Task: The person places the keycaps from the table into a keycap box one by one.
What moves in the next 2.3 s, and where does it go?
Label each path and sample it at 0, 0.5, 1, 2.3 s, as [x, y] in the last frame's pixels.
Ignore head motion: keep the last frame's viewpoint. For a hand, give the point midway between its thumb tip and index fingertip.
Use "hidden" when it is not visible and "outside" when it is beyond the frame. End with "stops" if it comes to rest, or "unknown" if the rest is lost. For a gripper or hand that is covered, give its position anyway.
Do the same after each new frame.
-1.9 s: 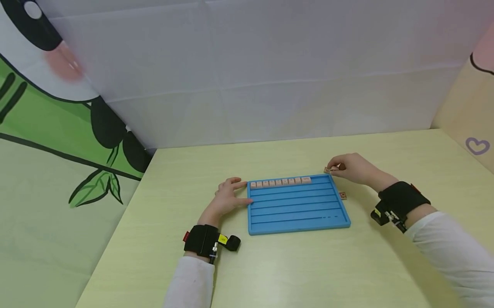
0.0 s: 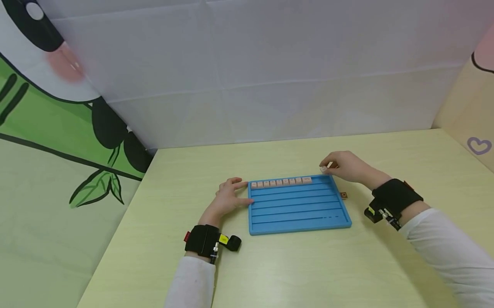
small peach keycap: [323, 169] [320, 170] [317, 176] [315, 177]
right hand: [315, 168] [311, 171] [309, 176] [307, 176]

